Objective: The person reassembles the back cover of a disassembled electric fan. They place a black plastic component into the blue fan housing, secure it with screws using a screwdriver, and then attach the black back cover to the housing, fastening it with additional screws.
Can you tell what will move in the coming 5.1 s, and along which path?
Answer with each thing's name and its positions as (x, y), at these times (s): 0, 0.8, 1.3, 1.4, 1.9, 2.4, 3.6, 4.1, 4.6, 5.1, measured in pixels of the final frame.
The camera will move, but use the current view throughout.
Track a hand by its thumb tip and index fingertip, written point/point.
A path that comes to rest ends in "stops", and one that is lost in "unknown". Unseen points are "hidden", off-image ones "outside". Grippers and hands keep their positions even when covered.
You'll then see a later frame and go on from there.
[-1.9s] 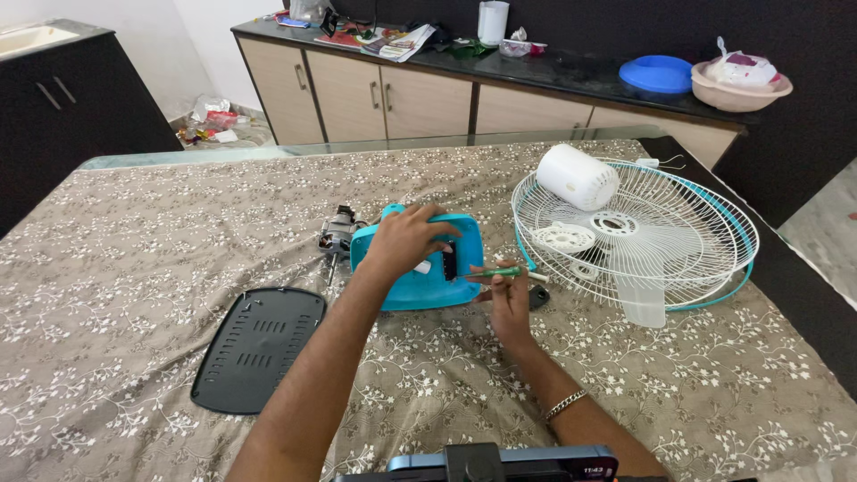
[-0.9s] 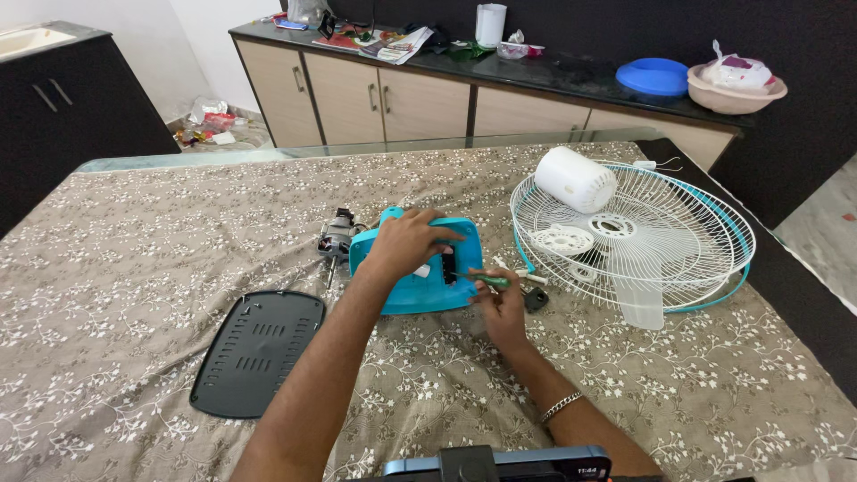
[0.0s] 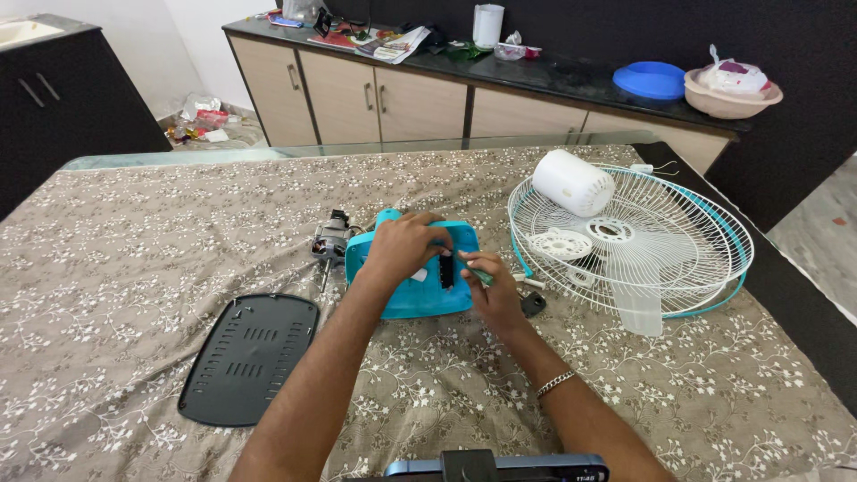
right hand: (465, 273)/(473, 263) (467, 274)/(470, 264) (465, 277)/(466, 267) (466, 276)/(467, 267) (468, 273)/(470, 265) (460, 269)/(472, 261) (460, 285)/(454, 271) (454, 286)/(447, 275) stops

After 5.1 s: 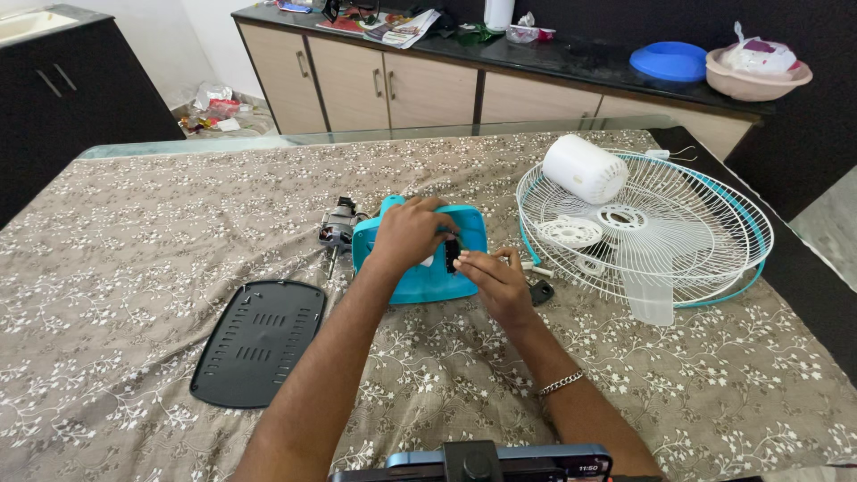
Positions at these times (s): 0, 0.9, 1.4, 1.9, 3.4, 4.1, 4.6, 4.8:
green-handled screwdriver: (477, 261) (477, 263) (444, 312) (445, 317) (458, 328) stops
small metal screw: hidden hidden hidden hidden (423, 291) (445, 275) stops
left hand: (447, 241)/(453, 232) (448, 246)/(456, 230) (377, 238)/(367, 224) (316, 321)/(319, 303) (422, 298)/(416, 291) (436, 289)/(441, 276) (443, 282)/(449, 272) (440, 283)/(445, 274)
right hand: (467, 272)/(457, 263) (471, 260)/(483, 246) (432, 319)/(426, 308) (430, 321)/(432, 313) (428, 297)/(423, 290) (454, 272)/(450, 278) (455, 280)/(451, 279) (455, 279)/(450, 278)

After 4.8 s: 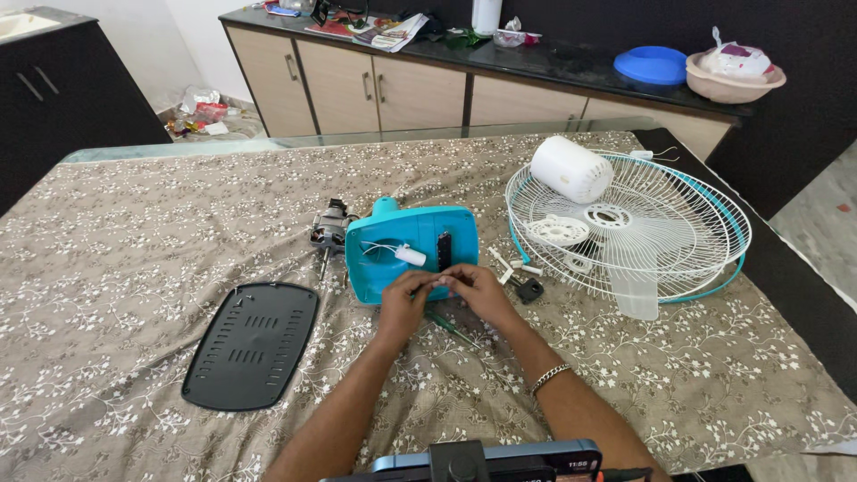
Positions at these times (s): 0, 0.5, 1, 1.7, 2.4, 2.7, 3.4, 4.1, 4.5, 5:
green-handled screwdriver: (450, 328) (450, 328) (450, 328) (450, 328) (450, 328) (450, 328) (450, 328) (442, 323) (475, 275) (478, 277)
left hand: (431, 285)/(436, 276) (428, 281)/(427, 273) (436, 295)/(437, 277) (433, 290)/(434, 280) (438, 295)/(441, 278) (437, 296)/(441, 277) (444, 291)/(436, 276) (449, 286)/(445, 278) stops
right hand: (446, 280)/(441, 279) (445, 274)/(446, 276) (446, 280)/(445, 274) (451, 282)/(447, 276) (453, 281)/(451, 279) (448, 280)/(450, 275) (453, 275)/(465, 282) (437, 338)/(435, 319) (493, 262)/(488, 255) (474, 280)/(472, 266)

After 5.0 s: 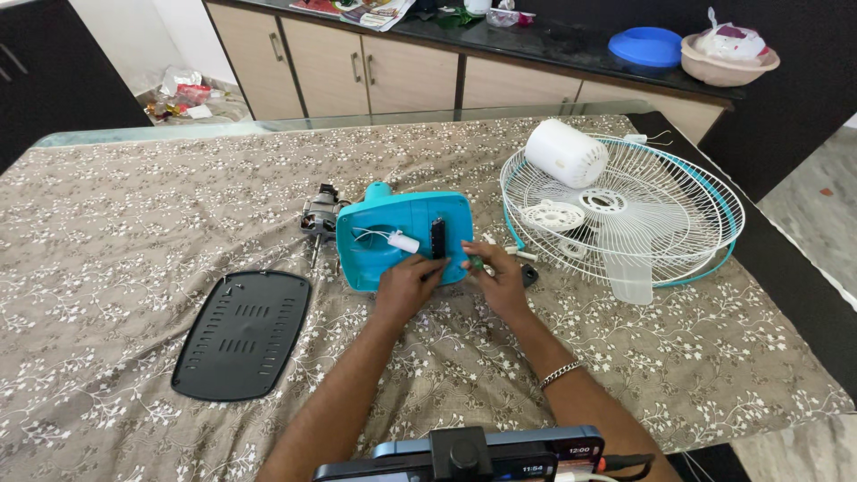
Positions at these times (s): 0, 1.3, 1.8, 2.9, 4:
blue fan housing: (406, 240) (406, 240) (406, 240) (407, 240) (416, 222)
green-handled screwdriver: (473, 262) (465, 264) (463, 270) (473, 268) (501, 249)
left hand: (443, 272)/(444, 261) (443, 272)/(439, 263) (442, 271)/(429, 266) (363, 264)/(353, 260) (428, 266)/(417, 253)
right hand: (469, 266)/(467, 252) (466, 270)/(467, 256) (462, 277)/(467, 264) (461, 266)/(479, 262) (503, 245)/(489, 247)

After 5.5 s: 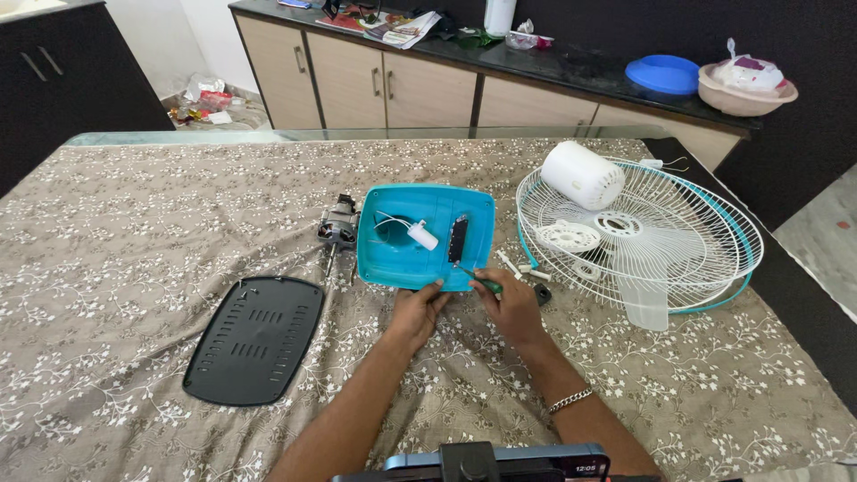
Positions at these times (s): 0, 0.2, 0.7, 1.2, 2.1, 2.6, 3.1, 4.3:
right hand: (472, 286)/(481, 274) (469, 288)/(479, 277) (467, 288)/(478, 276) (466, 285)/(469, 272) (465, 291)/(462, 276) stops

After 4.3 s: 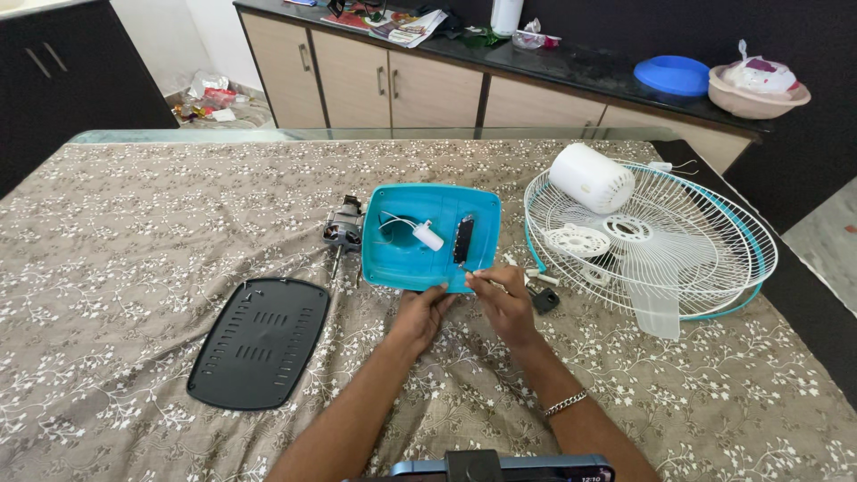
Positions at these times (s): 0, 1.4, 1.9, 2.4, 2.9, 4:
right hand: (469, 287)/(468, 274) (474, 289)/(480, 278) (478, 287)/(487, 290) (474, 280)/(484, 284) (472, 283)/(479, 284) (469, 271)/(466, 280)

